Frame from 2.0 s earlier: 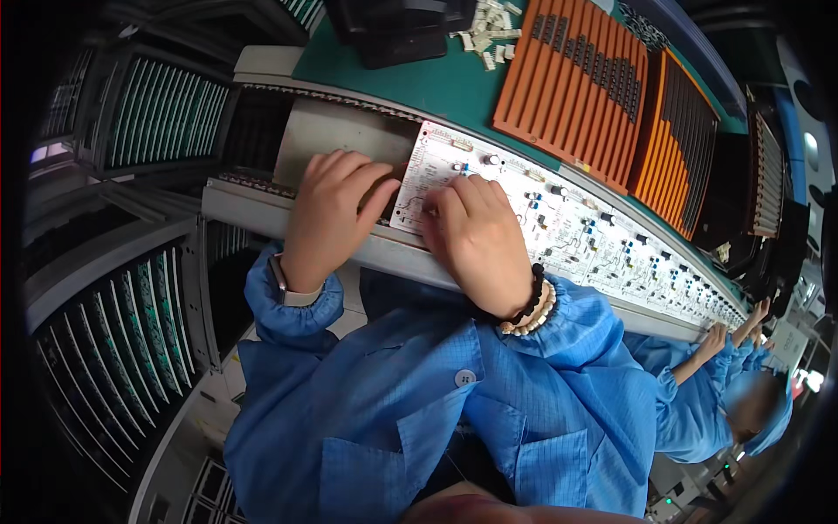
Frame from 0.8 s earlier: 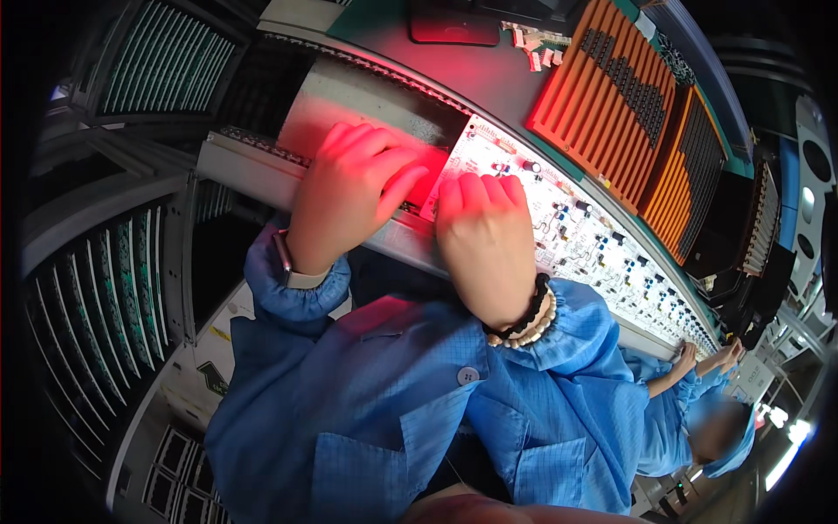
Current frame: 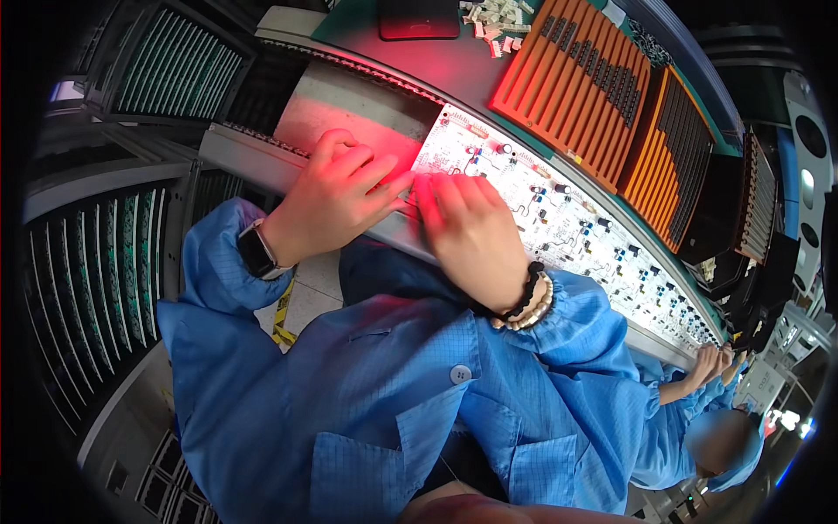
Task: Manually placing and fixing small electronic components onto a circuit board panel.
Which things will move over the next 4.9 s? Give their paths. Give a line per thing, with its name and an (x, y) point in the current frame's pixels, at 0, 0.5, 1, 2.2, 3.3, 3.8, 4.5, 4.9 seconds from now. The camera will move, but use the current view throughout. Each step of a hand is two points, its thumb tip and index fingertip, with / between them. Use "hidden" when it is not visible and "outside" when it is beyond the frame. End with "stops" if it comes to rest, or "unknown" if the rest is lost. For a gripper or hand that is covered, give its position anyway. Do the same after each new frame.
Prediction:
white circuit board panel: hidden hidden hidden (320, 428) (318, 67) (408, 56) (525, 75) (345, 93)
left hand: (393, 203)/(403, 174) (216, 171)/(200, 146) unknown
right hand: (433, 215)/(428, 188) (431, 210)/(420, 164) (411, 224)/(391, 173) (379, 224)/(355, 192) (474, 11)/outside (553, 27)/(527, 9) (612, 52)/(581, 44) (409, 91)/(431, 77)

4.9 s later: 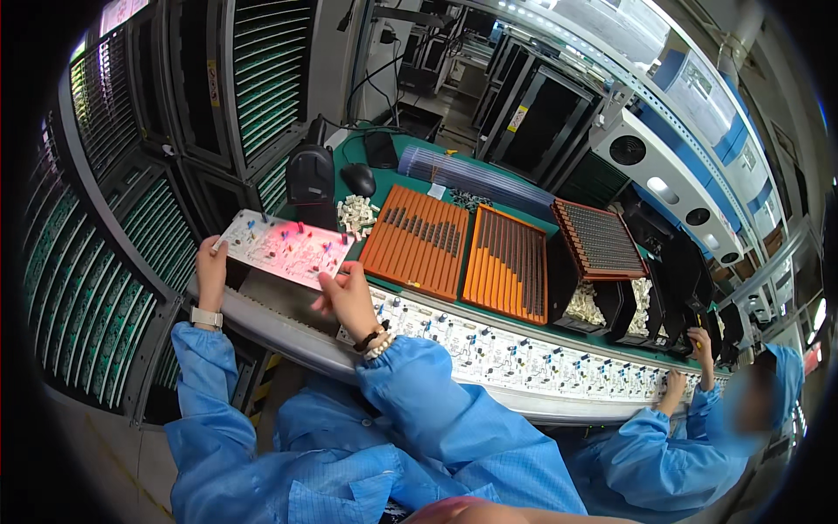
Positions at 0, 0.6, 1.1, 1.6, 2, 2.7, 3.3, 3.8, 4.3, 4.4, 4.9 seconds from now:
white circuit board panel: (285, 249) (268, 270) (279, 276) (279, 282) (283, 286) (281, 287) (316, 299) stops
left hand: (221, 241)/(218, 234) (205, 249)/(202, 247) (216, 248)/(208, 249) (219, 251)/(208, 252) (224, 253)/(210, 259) (227, 254)/(211, 261) (240, 255)/(230, 273) (237, 254)/(229, 270) (239, 256)/(229, 269) (237, 254)/(228, 268) (232, 248)/(223, 260)
right hand: (319, 270)/(332, 265) (308, 298)/(322, 315) (316, 301)/(334, 321) (316, 310)/(334, 322) (318, 311)/(335, 309) (321, 304)/(338, 305) (336, 297)/(352, 293) (573, 445)/(529, 407) (485, 415)/(472, 408) (480, 372)/(460, 365) (504, 419)/(483, 406)

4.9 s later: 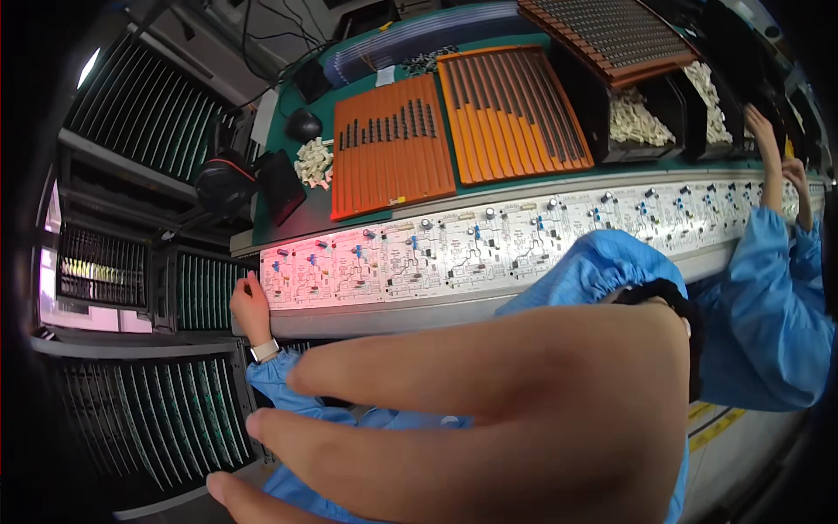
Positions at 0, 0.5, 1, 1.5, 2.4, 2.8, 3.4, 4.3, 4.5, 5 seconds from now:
small black chip: hidden hidden hidden hidden hidden (356, 269) (365, 274) (393, 267) hidden hidden
small black component: hidden hidden hidden hidden hidden hidden (553, 159) (532, 188) (505, 229) (461, 268)
left hand: (250, 271)/(253, 284) (245, 280)/(248, 292) (274, 269)/(278, 266) (394, 158)/(396, 141) (389, 161)/(386, 155) (355, 277)/(350, 268) (362, 282)/(360, 268) (389, 275)/(388, 264) (388, 272)/(390, 263) (396, 289)/(396, 267)
right hand: (375, 507)/(337, 488) (464, 479)/(410, 470) (593, 471)/(547, 462) outside/(617, 522) (629, 521)/(618, 511) (556, 172)/(550, 156) (566, 174)/(555, 159) (541, 193)/(539, 181) (517, 239)/(511, 223) (472, 272)/(458, 252)

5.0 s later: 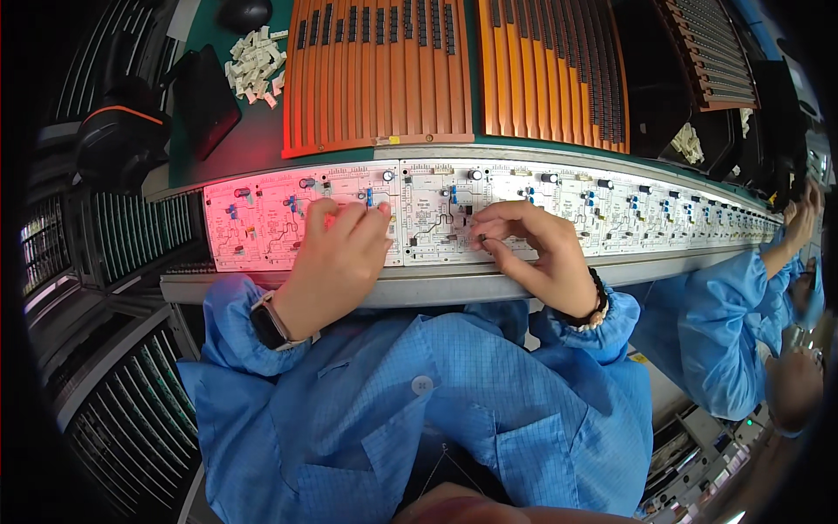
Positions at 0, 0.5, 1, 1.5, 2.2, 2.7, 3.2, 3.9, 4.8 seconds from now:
small black component: (481, 238) (450, 247) (435, 233) (437, 240) (461, 224) (389, 244) (362, 244) (372, 248) (397, 242)
left hand: (382, 244)/(382, 216) (427, 260)/(442, 238) (419, 243)/(427, 224) (425, 250)/(428, 230) (374, 68)/(382, 39) (367, 78)/(386, 33) (375, 106)/(371, 102) (390, 111)/(385, 107) (371, 95)/(377, 90)
right hand: (491, 245)/(480, 219) (461, 249)/(455, 227) (452, 246)/(451, 224) (456, 248)/(451, 231) (472, 232)/(470, 215) (408, 252)/(400, 238) (386, 252)/(377, 236) (393, 254)/(379, 239) (598, 150)/(604, 124)

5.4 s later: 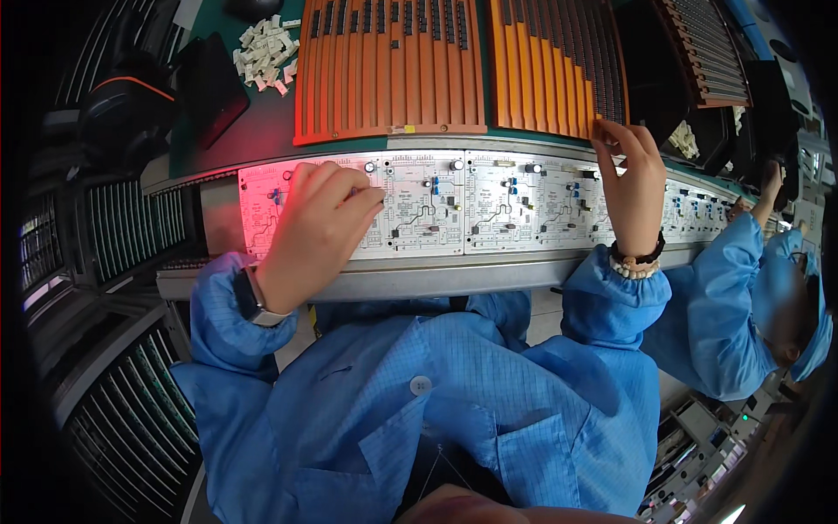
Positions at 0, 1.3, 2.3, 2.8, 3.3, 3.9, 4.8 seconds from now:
small black chip: (381, 202) (381, 206) (391, 201) (391, 203) (403, 204) (410, 200) hidden
small black component: (597, 126) (468, 213) (480, 216) (472, 215) (479, 217) (488, 220) (358, 236)
left hand: (372, 213)/(375, 197) (367, 215)/(372, 200) (373, 233)/(391, 200) (367, 242)/(382, 204) (368, 238)/(399, 200) (392, 105)/(402, 75) (348, 116)/(349, 105)
right hand: (598, 143)/(602, 122) (478, 222)/(481, 208) (488, 225)/(490, 213) (485, 224)/(486, 211) (489, 225)/(491, 212) (497, 229)/(497, 214) (376, 244)/(367, 229)

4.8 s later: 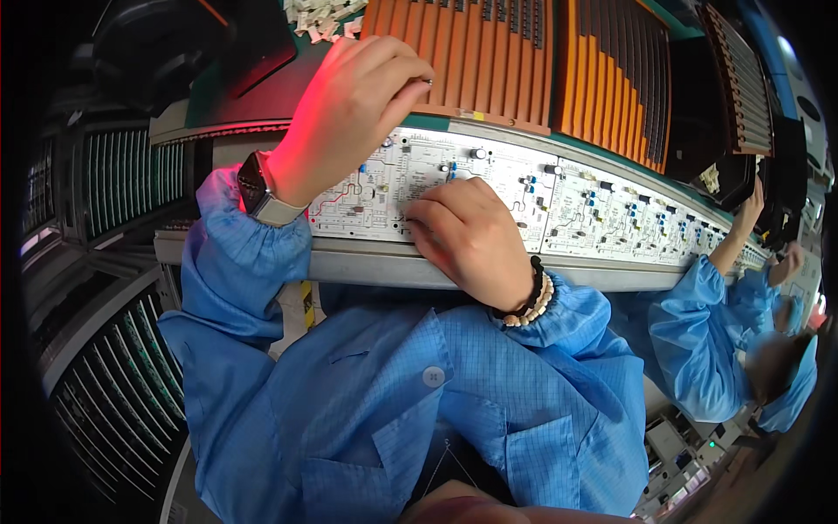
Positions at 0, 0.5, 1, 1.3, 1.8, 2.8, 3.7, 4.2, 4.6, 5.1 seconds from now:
small black component: (407, 219) (401, 217) (408, 217) (408, 219) (419, 217) (436, 218) (436, 218) (436, 218) hidden hidden
small black chip: (428, 81) (432, 88) (431, 89) (420, 96) hidden hidden hidden hidden hidden hidden
small black component: hidden hidden hidden hidden hidden hidden (633, 145) (518, 183) (370, 215) (374, 218)
small white plastic connector: hidden hidden hidden hidden hidden hidden hidden hidden (301, 43) (329, 45)
left hand: (416, 87)/(420, 75) (421, 99)/(426, 87) (421, 98)/(425, 86) (413, 108)/(415, 93) (376, 192)/(383, 175) (380, 210)/(396, 181) (323, 34)/(315, 29) (338, 30)/(326, 19) (343, 20)/outside (357, 33)/(350, 19)
right hand: (418, 229)/(413, 211) (417, 226)/(413, 212) (426, 227)/(421, 211) (428, 249)/(418, 223) (429, 251)/(418, 218) (511, 236)/(502, 194) (637, 153)/(642, 142) (525, 191)/(530, 175) (379, 223)/(380, 208) (383, 224)/(387, 220)

